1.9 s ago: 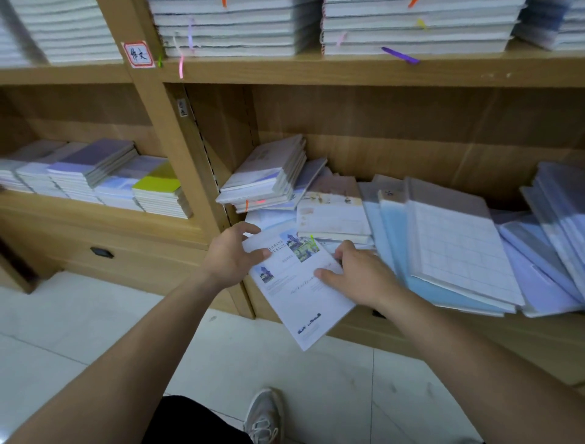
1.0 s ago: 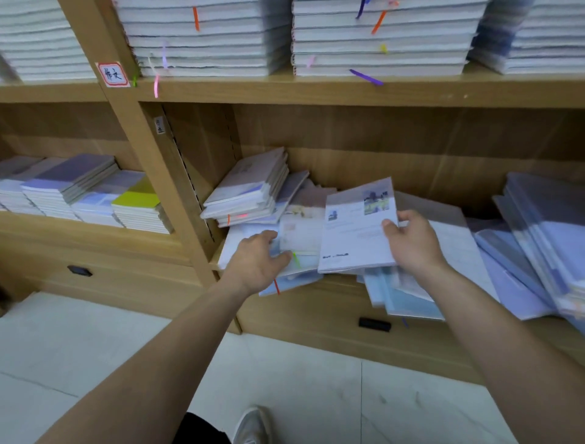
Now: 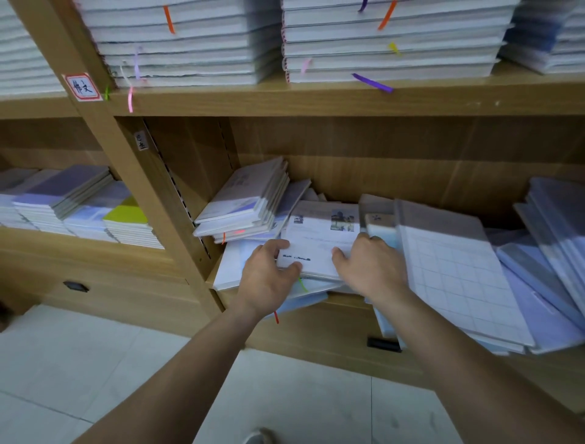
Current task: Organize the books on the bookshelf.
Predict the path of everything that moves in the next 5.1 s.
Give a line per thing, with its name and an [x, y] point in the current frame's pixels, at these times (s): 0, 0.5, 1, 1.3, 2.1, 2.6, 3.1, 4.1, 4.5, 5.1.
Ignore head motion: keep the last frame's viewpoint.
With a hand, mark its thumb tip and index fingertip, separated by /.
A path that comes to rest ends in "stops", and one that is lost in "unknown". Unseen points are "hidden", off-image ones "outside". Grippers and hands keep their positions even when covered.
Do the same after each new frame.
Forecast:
white notebook with cover photos: [317, 238] [312, 259] [319, 268] [327, 267] [304, 187] [246, 176] stops
stack of pale notebooks with green ribbon: [315, 277] [310, 307] [318, 327] [327, 337] [285, 236] [230, 208] stops
large notebook with blue sky band: [238, 260] [238, 260] [238, 260] [238, 260] [238, 260] [238, 260] [273, 263] [287, 262] stops
left hand: [297, 259]/[286, 240] [281, 270]/[268, 260] [285, 286]/[272, 279] [290, 297]/[286, 286] [243, 252]/[232, 221] [239, 246]/[218, 217] [252, 271]/[245, 254] [277, 277]/[267, 245] [275, 278]/[265, 246] [279, 275]/[270, 245]
right hand: [337, 242]/[357, 251] [331, 274]/[349, 274] [336, 278]/[341, 287] [354, 275]/[353, 270] [323, 194]/[320, 192] [252, 198]/[258, 197] [325, 278]/[326, 267] [325, 250]/[348, 258] [322, 262]/[346, 269] [323, 265]/[335, 261]

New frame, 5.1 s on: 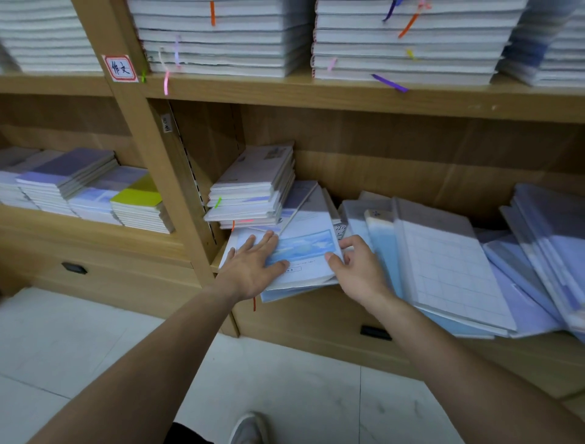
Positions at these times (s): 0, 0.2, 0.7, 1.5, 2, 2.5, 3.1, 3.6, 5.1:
large notebook with blue sky band: [299, 245] [297, 249] [299, 260] [301, 271] [294, 282] [326, 303] [459, 235] [545, 255] [552, 221]
left hand: [285, 259]/[276, 232] [287, 257]/[276, 231] [292, 262]/[281, 231] [300, 262]/[289, 231] [295, 262]/[285, 232] [306, 260]/[292, 230] [357, 278]/[344, 250] [529, 306]/[514, 268] [444, 300]/[442, 271]
right hand: [328, 251]/[338, 248] [324, 262]/[333, 258] [318, 294]/[340, 299] [335, 309]/[343, 312] [326, 301]/[333, 293] [385, 326]/[384, 319] [565, 287]/[561, 279] outside [565, 290]/[553, 275]

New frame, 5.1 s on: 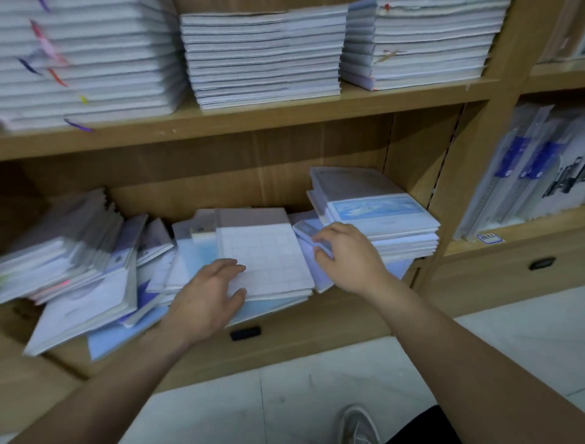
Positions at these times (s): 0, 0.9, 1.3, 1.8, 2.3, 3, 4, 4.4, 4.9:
large white notebook with moon picture: [82, 307] [82, 307] [123, 297] [132, 295] [132, 297] [136, 307] [167, 302] [244, 235] [259, 249]
left hand: [243, 288]/[243, 264] [88, 325]/[81, 304] [77, 326]/[80, 308] [89, 297]/[88, 277] [101, 296]/[98, 276] [104, 292]/[96, 273] [113, 295]/[101, 286] [136, 290]/[130, 283] [207, 283]/[207, 255]
right hand: [316, 247]/[314, 238] [131, 305]/[139, 286] [113, 290]/[139, 295] [107, 295]/[122, 298] [123, 298]/[140, 303] [138, 292]/[150, 293] [174, 279]/[174, 267] [266, 227]/[266, 228] [274, 248]/[283, 230]

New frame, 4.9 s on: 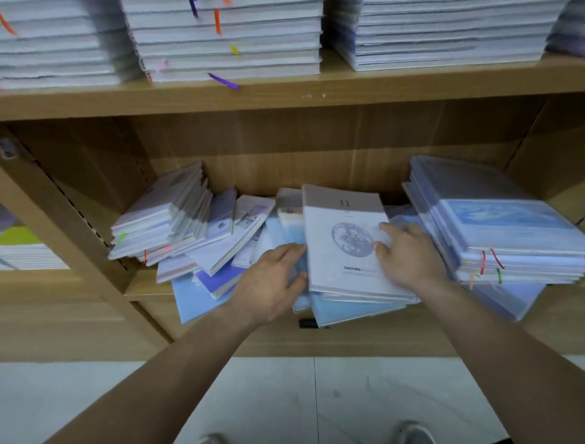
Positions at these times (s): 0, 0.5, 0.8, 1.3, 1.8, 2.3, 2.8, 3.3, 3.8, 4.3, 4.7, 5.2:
white notebook with cover photos: [239, 232] [239, 232] [239, 232] [235, 229] [237, 229] [241, 228] [241, 231] [249, 234] [254, 247] [250, 214] [188, 196] [149, 197]
left hand: [304, 270]/[303, 239] [264, 264]/[259, 237] [218, 261]/[215, 243] [211, 277]/[204, 249] [206, 264]/[203, 245] [209, 271]/[202, 246] [205, 266]/[206, 245] [221, 275]/[216, 248] [224, 277]/[220, 250] [180, 266]/[179, 250] [141, 276]/[133, 253] [162, 278]/[159, 257]
right hand: [373, 243]/[381, 224] [318, 238]/[324, 221] [246, 241]/[247, 230] [228, 239]/[258, 229] [231, 250]/[250, 231] [223, 248]/[261, 227] [230, 254]/[257, 220] [247, 249]/[271, 210] [267, 256]/[271, 225] [268, 226]/[274, 218] [207, 199]/[210, 200] [216, 246]/[218, 242]

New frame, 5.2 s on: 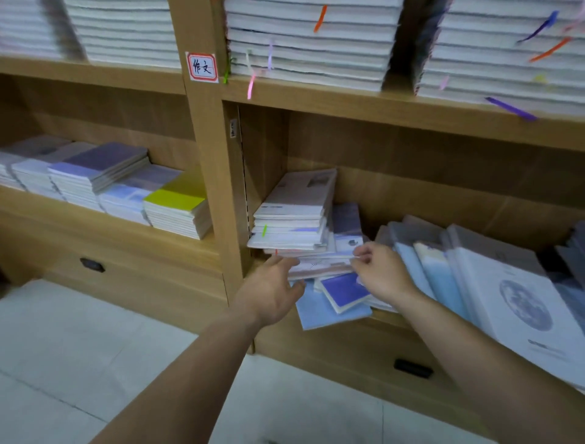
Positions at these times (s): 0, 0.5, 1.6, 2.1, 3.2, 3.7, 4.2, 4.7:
purple TARGET notebook: [346, 229] [347, 231] [364, 238] [368, 195] [303, 190] stops
white notebook with violet band: [344, 290] [344, 290] [344, 290] [344, 290] [350, 276] stops
left hand: [303, 278]/[296, 255] [321, 294]/[318, 267] [342, 282]/[329, 253] [316, 295]/[310, 272] [316, 312]/[317, 277] [320, 306]/[314, 290] [340, 289]/[324, 314] [340, 285]/[320, 308]
right hand: [354, 260]/[352, 257] [360, 251]/[365, 270] [375, 259]/[381, 263] [407, 226]/[401, 222] [350, 295]/[351, 323] [362, 294]/[368, 302] [367, 289]/[366, 269] [380, 290]/[367, 271]

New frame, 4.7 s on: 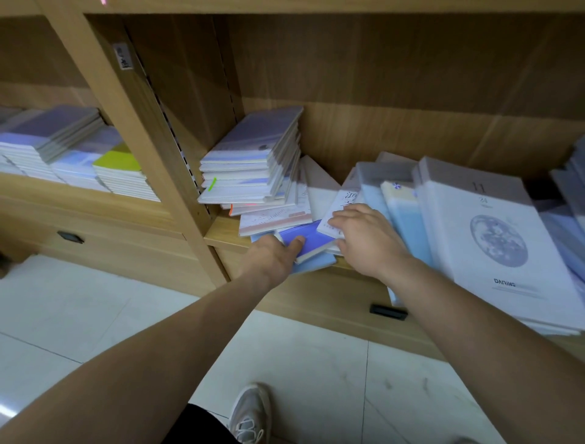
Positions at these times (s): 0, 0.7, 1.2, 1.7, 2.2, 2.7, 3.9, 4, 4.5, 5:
white notebook with violet band: [310, 227] [309, 225] [309, 224] [300, 233] [296, 233] [287, 238] [266, 263] [268, 262] [262, 274] [260, 283]
left hand: [299, 235]/[281, 260] [303, 239]/[296, 256] [301, 244]/[287, 255] [272, 258]/[262, 269] [279, 248]/[266, 251] [266, 255]/[259, 260] [238, 277]/[237, 276] [244, 263]/[239, 265] [241, 267]/[239, 269] [239, 279]/[236, 280]
right hand: [341, 237]/[328, 218] [344, 240]/[333, 230] [347, 247]/[334, 234] [345, 241]/[334, 234] [325, 240]/[326, 224] [327, 236]/[317, 225] [273, 230]/[268, 213] stops

